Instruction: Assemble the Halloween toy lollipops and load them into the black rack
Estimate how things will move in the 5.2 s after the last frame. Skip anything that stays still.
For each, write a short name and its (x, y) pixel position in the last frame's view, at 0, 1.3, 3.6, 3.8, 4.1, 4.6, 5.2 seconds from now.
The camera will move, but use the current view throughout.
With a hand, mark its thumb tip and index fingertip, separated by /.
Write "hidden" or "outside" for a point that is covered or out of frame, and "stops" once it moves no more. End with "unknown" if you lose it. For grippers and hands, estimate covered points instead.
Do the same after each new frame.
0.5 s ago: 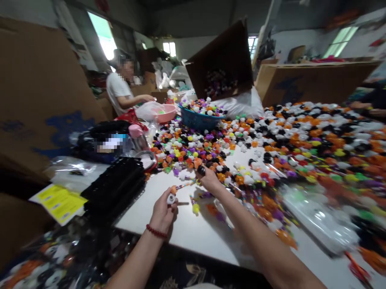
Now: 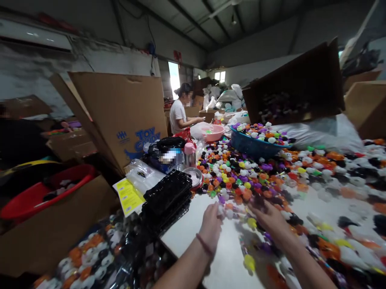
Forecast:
black-topped toy lollipop: (258, 202) (260, 263) outside outside outside outside outside
black round toy head: hidden hidden hidden hidden (307, 249) (303, 274) outside
white-topped lollipop stick: (221, 210) (232, 241) hidden hidden hidden hidden hidden
left hand: (218, 199)/(220, 209) (228, 224)/(234, 237) (308, 198)/(305, 193) (325, 200)/(318, 196) (315, 238)/(310, 249) (315, 259)/(308, 277) (321, 267)/(312, 286)
right hand: (249, 204)/(249, 205) (253, 258)/(244, 248) outside/(348, 284) outside/(375, 284) outside/(340, 275) outside/(328, 285) outside

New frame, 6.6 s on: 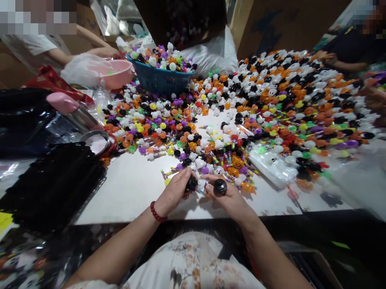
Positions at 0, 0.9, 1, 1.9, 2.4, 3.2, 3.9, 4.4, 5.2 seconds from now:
black-topped toy lollipop: (220, 187) (218, 191) (219, 194) (204, 186) (199, 189) (196, 190) (198, 185) (194, 190) (195, 190)
black round toy head: (192, 184) (188, 192) (187, 192) (188, 191) (190, 190) (188, 194) (184, 194) (183, 197) (175, 193)
left hand: (191, 168)/(197, 180) (194, 178)/(192, 185) (194, 179)/(192, 187) (189, 175)/(187, 187) (189, 177)/(187, 189) (187, 176)/(189, 188) (183, 176)/(187, 189) (176, 179)/(185, 192) (171, 175)/(183, 184)
right hand: (208, 186)/(202, 176) (209, 188)/(201, 178) (209, 188)/(202, 176) (199, 193)/(199, 194) (197, 195)/(197, 197) (191, 197)/(195, 197) (191, 194)/(190, 191) (188, 200)/(189, 198) (187, 195)/(185, 193)

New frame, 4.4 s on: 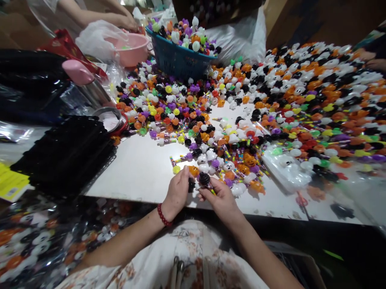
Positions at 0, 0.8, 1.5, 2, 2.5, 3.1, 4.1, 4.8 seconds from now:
black-topped toy lollipop: (204, 180) (205, 180) (197, 188) (190, 191) (184, 195) (200, 186) (240, 179) (218, 176)
black round toy head: (191, 185) (186, 180) (177, 187) (74, 209) hidden hidden hidden hidden
white-topped lollipop stick: hidden hidden hidden hidden hidden (190, 193) (230, 178) (213, 186)
left hand: (187, 167)/(193, 180) (184, 162)/(194, 173) (175, 167)/(183, 179) (57, 190)/(88, 192) outside (190, 183)/(185, 195) (212, 118)/(210, 116) (199, 157)/(203, 166)
right hand: (197, 188)/(198, 187) (197, 184)/(195, 182) (188, 190)/(183, 183) unknown

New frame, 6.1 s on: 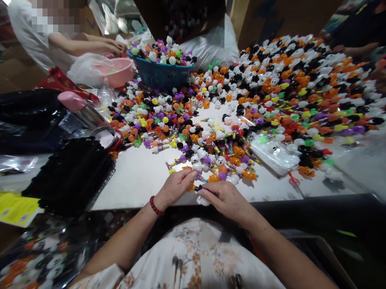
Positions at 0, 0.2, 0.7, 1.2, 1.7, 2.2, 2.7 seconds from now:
white-topped lollipop stick: (203, 201) (199, 201) (192, 191) (190, 195) (194, 177) (193, 175) (196, 184)
orange pumpkin toy head: (189, 178) (190, 181) (189, 178) (187, 178) (177, 171) (168, 165) (167, 163)
left hand: (196, 174)/(191, 185) (196, 172)/(192, 186) (189, 165)/(189, 176) (185, 167)/(185, 181) (173, 160)/(180, 169) (163, 156)/(164, 156) (175, 136)/(178, 134)
right hand: (200, 191)/(210, 202) (198, 190)/(207, 201) (193, 183)/(191, 181) (191, 187)/(195, 196) (198, 169)/(195, 166) (197, 179)/(193, 169) (196, 179)/(194, 184)

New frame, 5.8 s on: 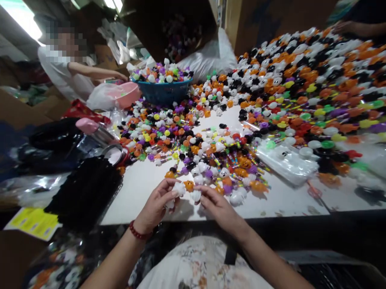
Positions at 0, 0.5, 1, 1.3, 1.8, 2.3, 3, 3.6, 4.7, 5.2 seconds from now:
white-topped lollipop stick: (195, 196) (189, 212) (191, 225) (190, 237) (150, 182) (144, 178) stops
white ghost toy head: (179, 189) (179, 213) (185, 224) (186, 238) (142, 193) (146, 196) (144, 192) (164, 196) (161, 183) (159, 192)
yellow-topped lollipop stick: hidden hidden hidden hidden hidden hidden hidden (167, 188) (168, 176) (160, 200)
left hand: (179, 190)/(179, 184) (176, 216)/(183, 203) (184, 229)/(191, 215) (188, 236)/(194, 234) (143, 189)/(148, 185) (149, 193)/(147, 186) (144, 194)/(144, 186) (162, 199)/(168, 190) (163, 184)/(167, 175) (85, 199)/(57, 194)
right hand: (200, 197)/(194, 189) (193, 219)/(191, 208) (195, 230)/(196, 230) (189, 241)/(196, 240) (187, 215)/(184, 204) (175, 195)/(172, 192) (170, 159)/(171, 158) (165, 187)/(173, 185) (185, 178)/(176, 169) (150, 209)/(156, 207)

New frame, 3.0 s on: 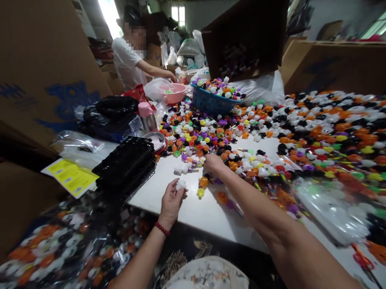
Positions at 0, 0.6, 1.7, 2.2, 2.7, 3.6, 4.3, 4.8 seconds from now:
white ghost toy head: (181, 185) (207, 197) (204, 184) (198, 191) (204, 192) (232, 175) (228, 180) (224, 186)
yellow-topped lollipop stick: hidden (218, 191) (212, 179) (198, 200) (202, 200) (230, 182) (227, 188) (219, 192)
black plastic grid rack: (124, 157) (124, 157) (124, 157) (127, 156) (128, 156) (202, 203) (207, 202) (211, 203)
left hand: (184, 187)/(179, 180) (208, 200)/(208, 192) (209, 185)/(208, 178) (133, 171)/(112, 157) (105, 160)/(106, 156) (221, 243)/(214, 221) (212, 220)/(207, 207) (191, 216)/(196, 208)
right hand: (206, 163)/(205, 162) (221, 189)/(221, 190) (229, 188)/(222, 176) (189, 204)/(189, 204) (192, 197)/(193, 198) (222, 178)/(223, 178) (219, 193)/(219, 193) (211, 198)/(210, 195)

